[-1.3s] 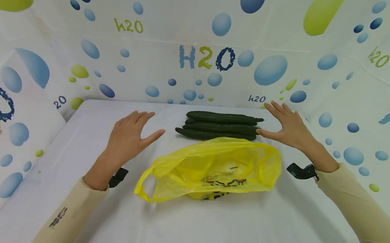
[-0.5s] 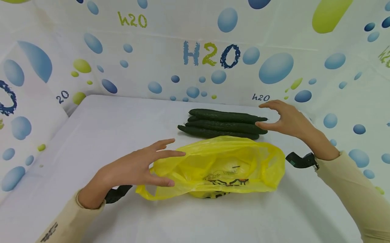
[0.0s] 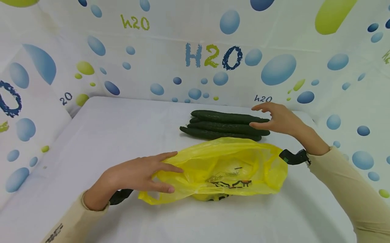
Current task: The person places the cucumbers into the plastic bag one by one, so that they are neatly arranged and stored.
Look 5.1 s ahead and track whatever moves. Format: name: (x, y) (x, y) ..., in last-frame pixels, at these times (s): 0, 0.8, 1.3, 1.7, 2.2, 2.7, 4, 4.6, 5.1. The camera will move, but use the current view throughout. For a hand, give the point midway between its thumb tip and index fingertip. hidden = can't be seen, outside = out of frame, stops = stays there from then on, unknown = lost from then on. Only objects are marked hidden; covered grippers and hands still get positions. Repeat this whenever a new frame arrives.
slender bumpy green cucumber: (226, 128) (226, 128) (226, 128) (226, 128) (225, 127) (225, 127) (223, 125) (217, 134) (208, 153)
left hand: (174, 182) (174, 174) (172, 173) stops
right hand: (247, 118) (240, 123) (236, 129) (234, 130) (234, 130) (234, 131) (236, 128) (235, 137) (230, 155)

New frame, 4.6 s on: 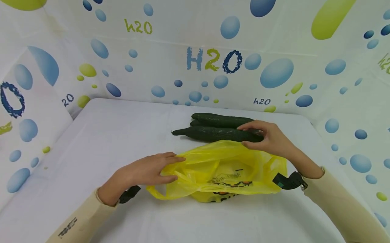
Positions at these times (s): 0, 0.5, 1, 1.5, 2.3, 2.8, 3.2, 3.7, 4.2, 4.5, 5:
slender bumpy green cucumber: (219, 135) (211, 153) (209, 163) (214, 166) (222, 162) (225, 169) stops
right hand: (236, 137) (232, 155) (229, 164) (231, 166) (238, 164) (232, 169) (228, 171) (227, 170) (227, 169) (226, 168) (230, 157)

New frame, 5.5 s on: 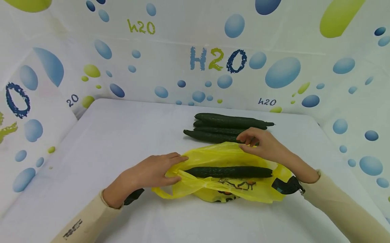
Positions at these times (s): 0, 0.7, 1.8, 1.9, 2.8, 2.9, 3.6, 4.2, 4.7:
right hand: (235, 144) (236, 129) (231, 123) (231, 124) (230, 124) (230, 124) (233, 125) (233, 128) (232, 130)

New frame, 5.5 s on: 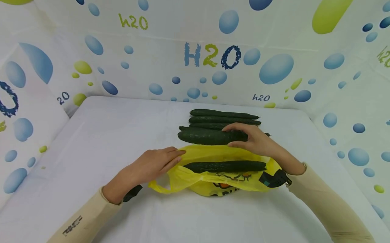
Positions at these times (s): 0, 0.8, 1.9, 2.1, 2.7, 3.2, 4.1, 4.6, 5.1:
thick green cucumber: (221, 137) (212, 159) (206, 181) (205, 181) (216, 169) (223, 159) stops
right hand: (221, 139) (212, 158) (207, 177) (207, 177) (215, 168) (221, 158) (217, 155) (219, 155) (222, 153)

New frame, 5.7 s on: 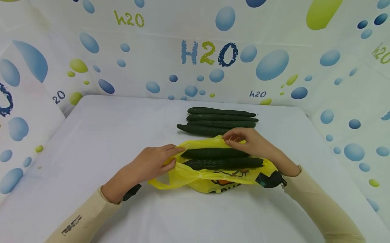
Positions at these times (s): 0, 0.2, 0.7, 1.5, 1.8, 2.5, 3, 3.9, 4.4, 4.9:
right hand: (221, 142) (221, 136) (221, 130) (222, 134) (222, 135) (222, 135) (223, 133) (226, 131) (227, 130) (225, 138)

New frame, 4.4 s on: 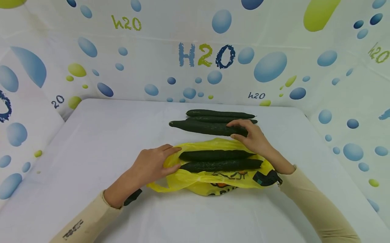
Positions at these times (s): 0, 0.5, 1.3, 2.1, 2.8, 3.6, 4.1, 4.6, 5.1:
long tapered green cucumber: (216, 129) (210, 137) (202, 158) (208, 162) (217, 157) stops
right hand: (225, 131) (223, 139) (219, 155) (220, 160) (227, 157) (227, 155) (226, 157) (226, 153) (227, 145)

